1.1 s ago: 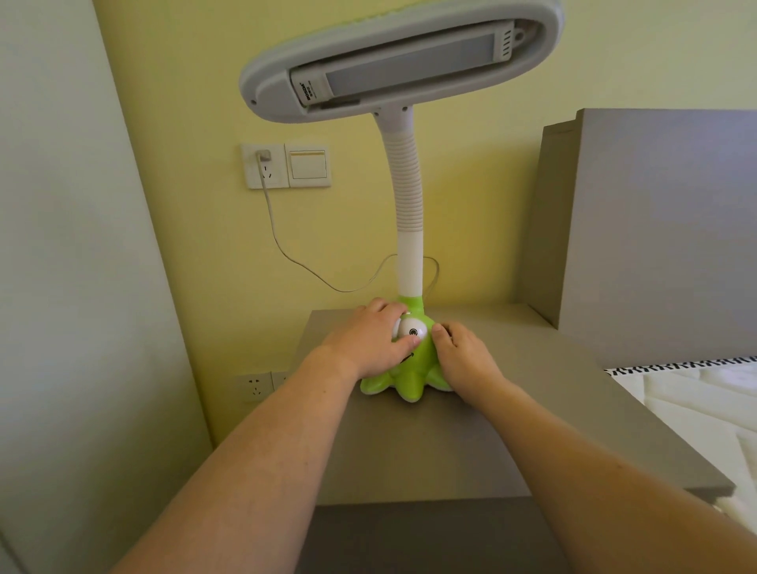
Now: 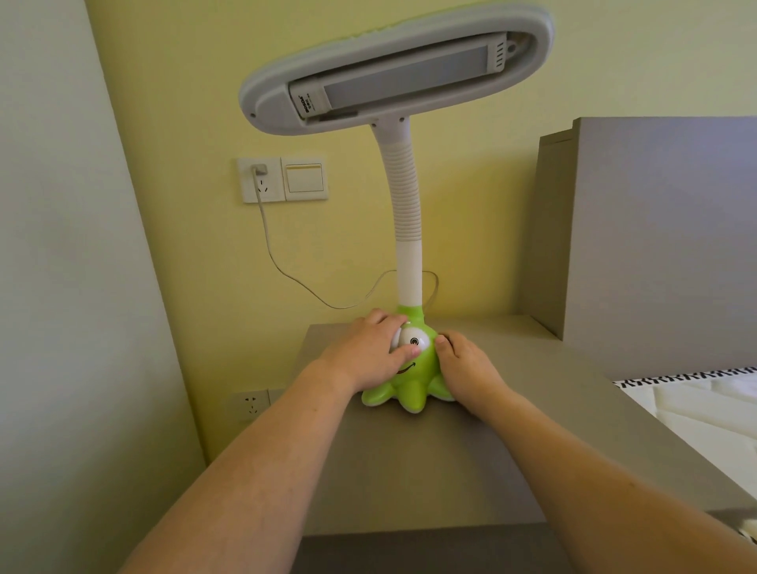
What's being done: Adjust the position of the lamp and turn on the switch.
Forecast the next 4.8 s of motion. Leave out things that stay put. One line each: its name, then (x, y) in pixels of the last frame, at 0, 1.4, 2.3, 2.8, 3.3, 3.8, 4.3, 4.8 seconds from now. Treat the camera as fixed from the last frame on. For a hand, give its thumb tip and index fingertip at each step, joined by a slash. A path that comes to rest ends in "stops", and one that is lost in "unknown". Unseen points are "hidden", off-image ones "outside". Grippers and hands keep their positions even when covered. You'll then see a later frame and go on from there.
left hand: (418, 344)/(406, 315) (420, 343)/(394, 320) (419, 366)/(402, 332) (286, 257)/(289, 262) (253, 164)/(255, 174) (251, 167)/(255, 169) (245, 182)/(249, 187) (252, 169)/(252, 178)
right hand: (440, 334)/(431, 344) (395, 287)/(410, 288) (401, 283)/(410, 286) (337, 237)/(344, 233) (280, 211)/(288, 185) (301, 226)/(310, 201) (297, 242)/(308, 214) (290, 235)/(296, 210)

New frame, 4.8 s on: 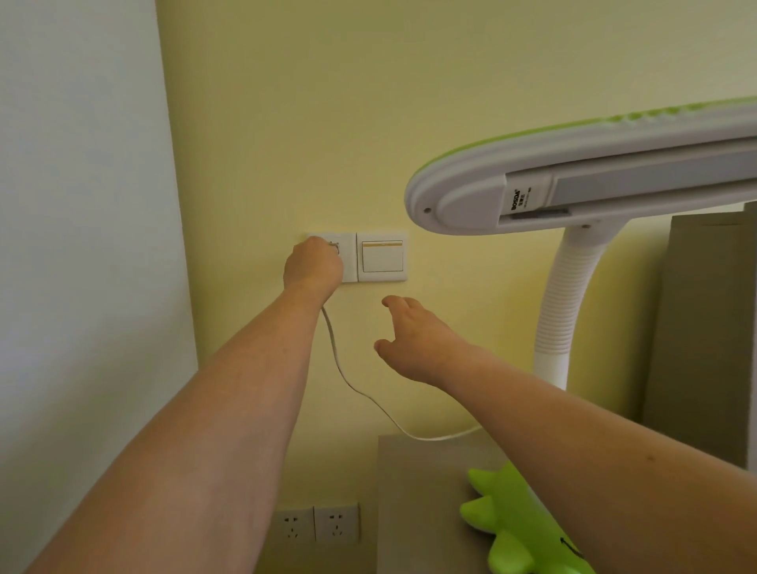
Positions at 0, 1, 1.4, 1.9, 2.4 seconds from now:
left hand: (328, 249)/(324, 258) (330, 249)/(332, 251) (333, 250)/(330, 252) (333, 251)/(328, 261) (359, 263)/(341, 249)
right hand: (382, 340)/(384, 303) (390, 331)/(389, 296) (385, 321)/(384, 292) (412, 325)/(412, 284) (455, 354)/(450, 304)

